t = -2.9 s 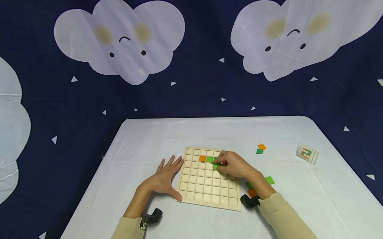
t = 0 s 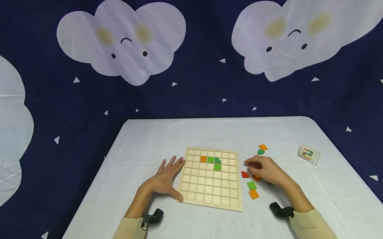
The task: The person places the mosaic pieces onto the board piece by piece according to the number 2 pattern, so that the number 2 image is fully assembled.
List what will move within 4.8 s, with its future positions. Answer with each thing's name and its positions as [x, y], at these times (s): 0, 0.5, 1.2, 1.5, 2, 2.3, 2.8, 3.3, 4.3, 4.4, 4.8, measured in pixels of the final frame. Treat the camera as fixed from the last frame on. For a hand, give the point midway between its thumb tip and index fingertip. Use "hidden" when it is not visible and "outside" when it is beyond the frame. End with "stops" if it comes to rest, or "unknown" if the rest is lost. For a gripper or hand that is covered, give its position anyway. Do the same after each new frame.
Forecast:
right hand: [246, 167] [249, 170] [251, 168] [254, 164] [261, 156] [262, 153] [262, 153] [261, 152] [258, 154] stops

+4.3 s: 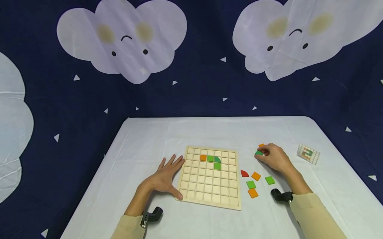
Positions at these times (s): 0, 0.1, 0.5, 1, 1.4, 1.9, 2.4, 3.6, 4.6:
dark green quarter-circle tile: [259, 153] [259, 153] [259, 154] [253, 155] [247, 157] [243, 166] [243, 166] [243, 166] [239, 166]
right hand: [258, 153] [258, 154] [258, 155] [251, 156] [246, 158] [241, 162] [242, 167] [241, 168] [237, 167]

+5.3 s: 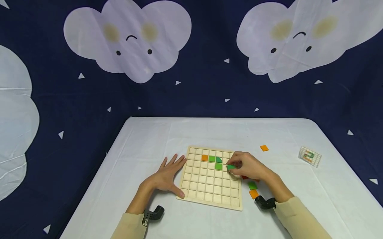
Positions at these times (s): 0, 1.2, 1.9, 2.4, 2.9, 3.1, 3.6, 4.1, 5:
dark green quarter-circle tile: [231, 167] [220, 171] [218, 173] stops
right hand: [229, 169] [218, 174] [217, 174] [225, 173] [234, 174] [238, 175] [244, 179] [249, 183] [250, 180]

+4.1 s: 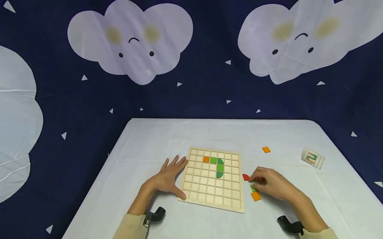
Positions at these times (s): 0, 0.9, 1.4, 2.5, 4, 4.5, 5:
light green square tile: [253, 189] [255, 185] [255, 184] [243, 175] [227, 171] [222, 171] [217, 171]
right hand: [251, 184] [252, 182] [253, 185] [242, 177] [225, 173] [220, 173] [214, 173]

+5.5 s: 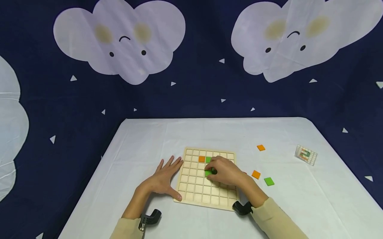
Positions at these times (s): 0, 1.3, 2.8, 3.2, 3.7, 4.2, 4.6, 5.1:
right hand: [206, 176] [207, 174] [227, 165] [233, 166] [238, 166] [245, 167] [249, 169] [258, 169]

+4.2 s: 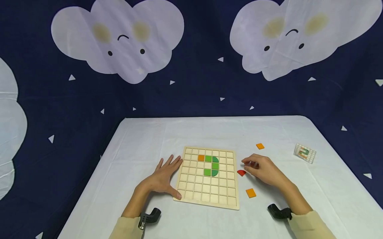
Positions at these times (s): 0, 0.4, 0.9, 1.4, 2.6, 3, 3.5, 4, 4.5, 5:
light green square tile: [268, 180] [268, 180] [268, 180] [268, 180] [268, 179] [267, 177] [262, 174] [255, 171] [253, 168] [251, 168]
right hand: [244, 166] [249, 167] [257, 167] [263, 174] [268, 181] [267, 179] [262, 175] [256, 172] [253, 169] [251, 169]

